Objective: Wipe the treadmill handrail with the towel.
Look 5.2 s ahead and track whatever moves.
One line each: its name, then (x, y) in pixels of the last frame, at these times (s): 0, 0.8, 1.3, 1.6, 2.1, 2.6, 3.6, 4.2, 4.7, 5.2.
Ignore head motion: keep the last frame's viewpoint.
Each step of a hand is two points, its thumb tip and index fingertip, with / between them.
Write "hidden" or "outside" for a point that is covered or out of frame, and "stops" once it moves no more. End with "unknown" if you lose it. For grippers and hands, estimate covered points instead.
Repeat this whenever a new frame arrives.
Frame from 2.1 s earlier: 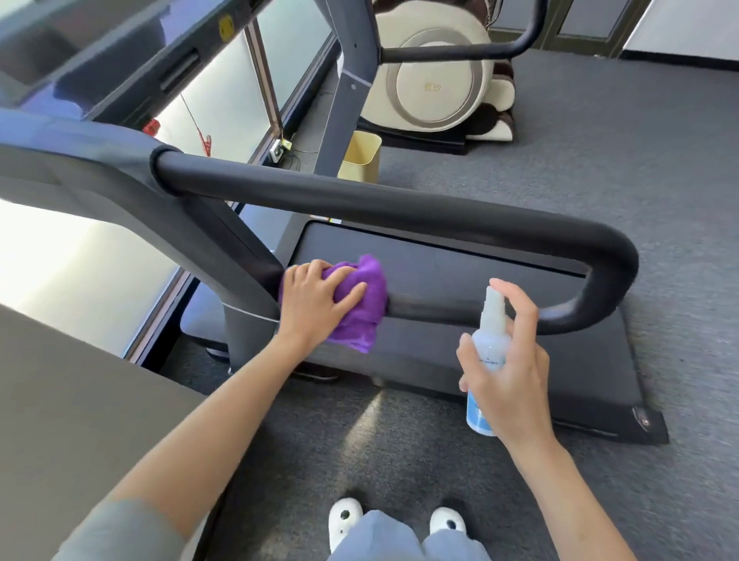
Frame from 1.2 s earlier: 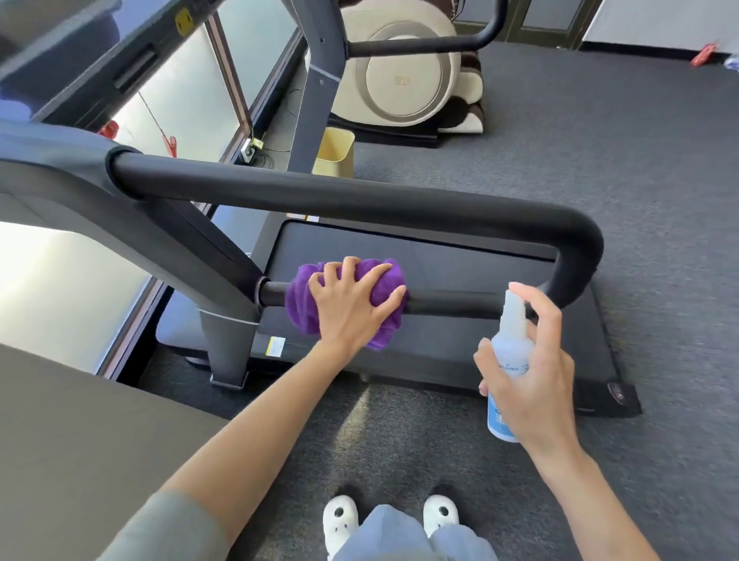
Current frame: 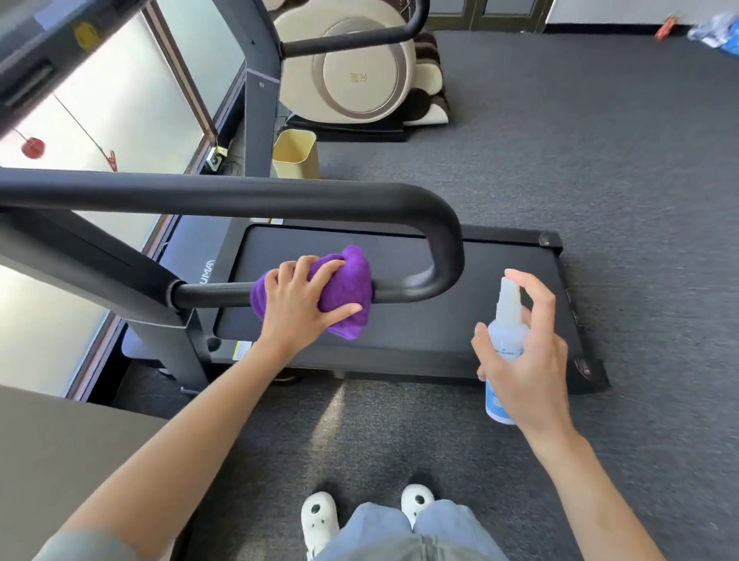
purple towel: (316, 294) (417, 275) (376, 292) (290, 295) (281, 296) (201, 283) (119, 207) (214, 213) (329, 225) (400, 224)
small white spray bottle: (507, 350) (549, 347) (520, 356) (468, 358) (426, 366) (415, 336) (317, 311) (389, 292) (499, 298) (538, 314)
left hand: (359, 305)/(336, 266) (440, 245)/(405, 235) (411, 297)/(385, 260) (320, 295)/(289, 270) (334, 299)/(308, 268) (123, 259)/(152, 257) (58, 148)/(40, 219) (178, 155)/(148, 220) (310, 160)/(267, 220) (406, 172)/(348, 220)
right hand: (477, 327)/(501, 278) (517, 325)/(547, 272) (491, 338)/(514, 285) (440, 341)/(452, 289) (401, 350)/(407, 297) (382, 326)/(389, 264) (292, 303)/(283, 235) (359, 280)/(365, 214) (461, 281)/(493, 212) (499, 296)/(534, 228)

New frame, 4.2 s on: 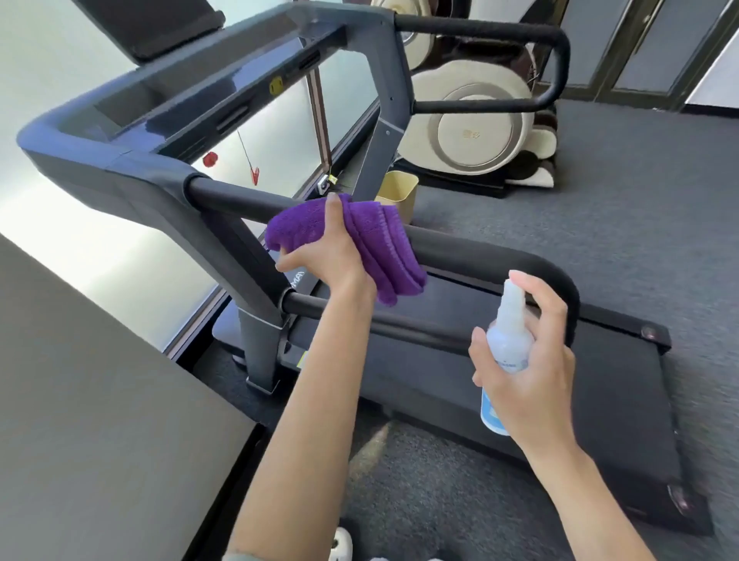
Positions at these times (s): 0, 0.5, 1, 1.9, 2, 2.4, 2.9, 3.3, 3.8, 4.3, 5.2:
purple towel: (351, 243) (449, 275) (518, 290) (343, 367) (328, 370) (325, 354) (331, 342) (336, 328) (330, 322) (377, 340) (521, 370)
small white spray bottle: (507, 355) (627, 394) (671, 423) (515, 417) (485, 413) (447, 395) (426, 362) (422, 358) (444, 368) (478, 373) (603, 395)
left hand: (342, 194)/(299, 238) (451, 218)/(394, 259) (539, 246)/(466, 275) (326, 339)/(310, 346) (311, 342)/(293, 349) (299, 328)/(287, 340) (300, 314)/(298, 320) (300, 294)/(299, 323) (301, 285)/(291, 318) (355, 300)/(334, 335) (499, 339)/(477, 363)
right hand: (474, 335)/(505, 280) (585, 365)/(637, 306) (626, 391)/(681, 332) (481, 393)/(521, 336) (453, 391)/(486, 336) (426, 376)/(445, 327) (406, 348)/(424, 300) (404, 347)/(422, 298) (424, 358)/(442, 308) (454, 356)/(469, 312) (571, 369)/(609, 328)

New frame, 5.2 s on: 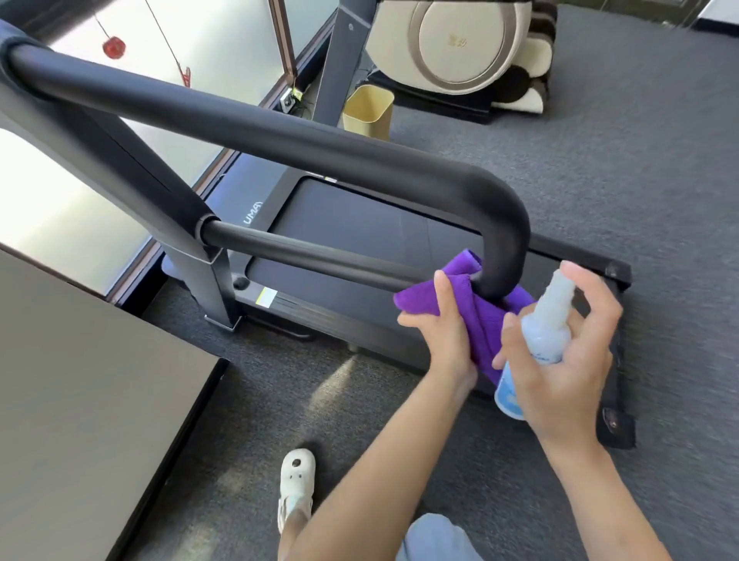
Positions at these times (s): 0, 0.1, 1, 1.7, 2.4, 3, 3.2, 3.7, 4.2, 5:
purple towel: (465, 310) (454, 314) (435, 296) (349, 276) (316, 276) (251, 252) (210, 251) (165, 258) (205, 262) (147, 282)
small white spray bottle: (539, 341) (559, 345) (579, 384) (553, 373) (445, 315) (290, 240) (213, 220) (182, 190) (312, 261) (290, 305)
left hand: (443, 276)/(422, 302) (427, 266)/(409, 295) (476, 246)/(475, 231) (411, 256)/(393, 214) (359, 257)/(347, 230) (262, 200)/(271, 183) (218, 195)/(231, 178) (171, 200)/(185, 190) (214, 204)/(227, 193) (143, 223)/(155, 210)
right hand: (509, 311)/(559, 264) (527, 311)/(580, 263) (543, 352)/(597, 301) (519, 343)/(568, 287) (412, 297)/(445, 225) (272, 223)/(278, 126) (213, 203)/(175, 95) (186, 175)/(144, 76) (311, 230)/(318, 150) (284, 295)/(277, 243)

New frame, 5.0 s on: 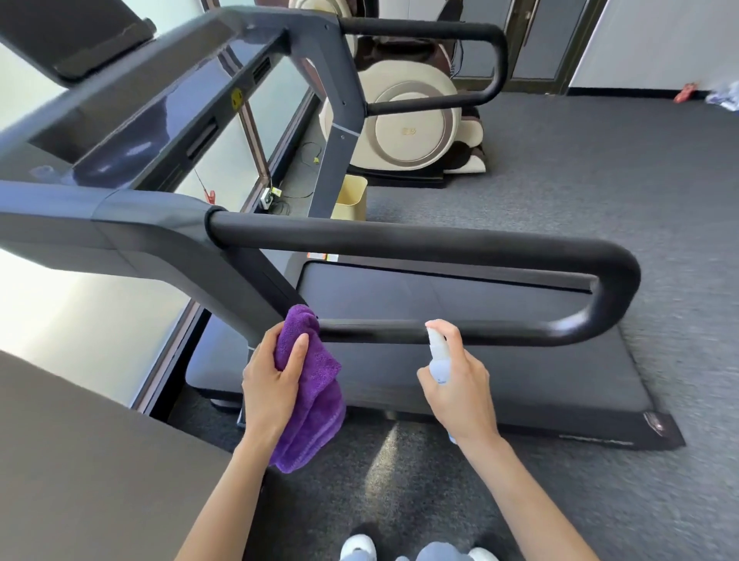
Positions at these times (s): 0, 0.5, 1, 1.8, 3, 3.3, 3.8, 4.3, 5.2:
purple towel: (308, 387) (355, 385) (338, 324) (410, 335) (418, 335) (448, 335) (502, 335) (444, 336) (580, 323)
small white spray bottle: (445, 377) (524, 398) (549, 398) (517, 377) (572, 391) (575, 383) (632, 386) (672, 401) (725, 402)
left hand: (301, 334)/(297, 321) (355, 332)/(354, 320) (361, 297)/(345, 275) (461, 345)/(453, 305) (477, 328)/(449, 306) (490, 352)/(477, 307) (571, 349)/(540, 301) (502, 342)/(473, 305) (583, 289)/(565, 264)
right hand: (425, 370)/(425, 325) (500, 386)/(516, 341) (522, 384)/(541, 335) (490, 366)/(505, 317) (543, 376)/(560, 327) (547, 370)/(559, 320) (598, 370)/(626, 320) (635, 382)/(668, 333) (681, 381)/(721, 332)

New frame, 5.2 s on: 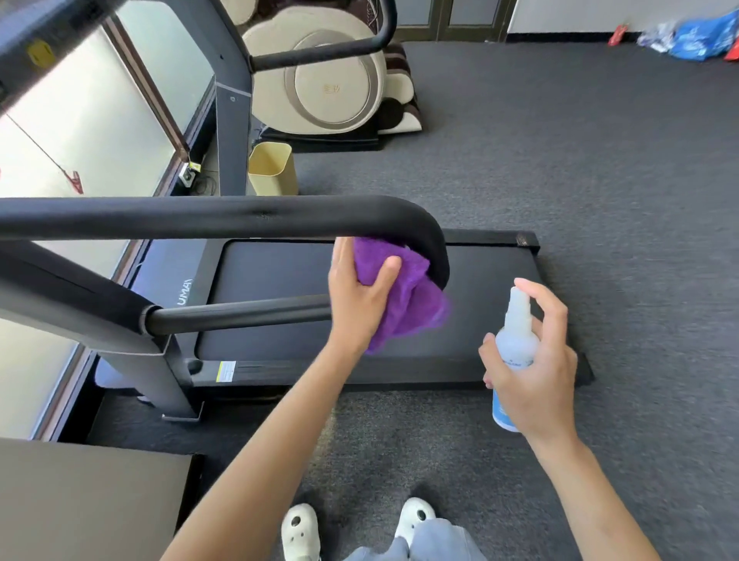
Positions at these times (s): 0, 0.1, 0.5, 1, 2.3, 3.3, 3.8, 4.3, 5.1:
purple towel: (395, 289) (418, 282) (373, 301) (369, 305) (324, 315) (219, 323) (178, 327) (57, 228) (55, 236)
small white spray bottle: (515, 357) (516, 355) (482, 350) (484, 354) (439, 354) (361, 335) (360, 335) (300, 323) (319, 286)
left hand: (392, 253)/(378, 227) (435, 250)/(407, 220) (401, 322)/(391, 259) (429, 315)/(399, 264) (357, 272)/(344, 291) (248, 293)/(235, 299) (206, 278)/(198, 289) (66, 152)/(81, 169) (70, 166)/(72, 185)
right hand: (486, 339)/(511, 286) (489, 338)/(512, 286) (457, 333)/(476, 280) (461, 337)/(483, 286) (417, 340)/(433, 287) (345, 324)/(349, 270) (343, 323)/(335, 268) (276, 307)/(275, 236) (295, 271)/(286, 196)

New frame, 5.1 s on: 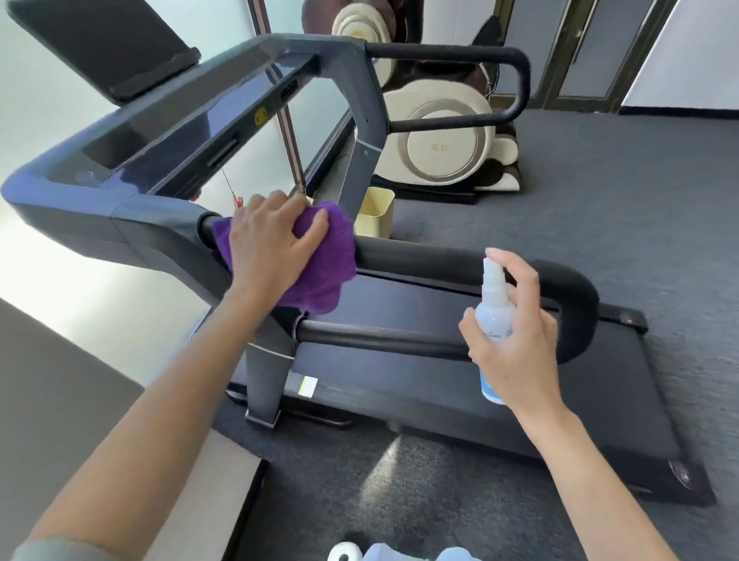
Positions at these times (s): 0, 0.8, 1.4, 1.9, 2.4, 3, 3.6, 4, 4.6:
purple towel: (293, 254) (358, 264) (425, 276) (521, 292) (522, 285) (376, 273) (342, 343) (351, 341) (347, 340)
small white spray bottle: (495, 330) (614, 368) (679, 392) outside outside (647, 415) (576, 423) (587, 425) (540, 399)
left hand: (323, 208)/(308, 219) (397, 216)/(387, 230) (486, 225)/(455, 241) (611, 340)/(582, 318) (624, 284)/(577, 274) (389, 233)/(368, 244) (310, 317)/(301, 335) (329, 310)/(307, 348) (331, 310)/(297, 346)
right hand: (470, 313)/(486, 253) (577, 345)/(614, 288) (632, 364)/(696, 315) (701, 396)/outside (703, 403)/outside (607, 390)/(659, 339) (541, 411)/(571, 352) (557, 411)/(583, 351) (508, 389)/(525, 337)

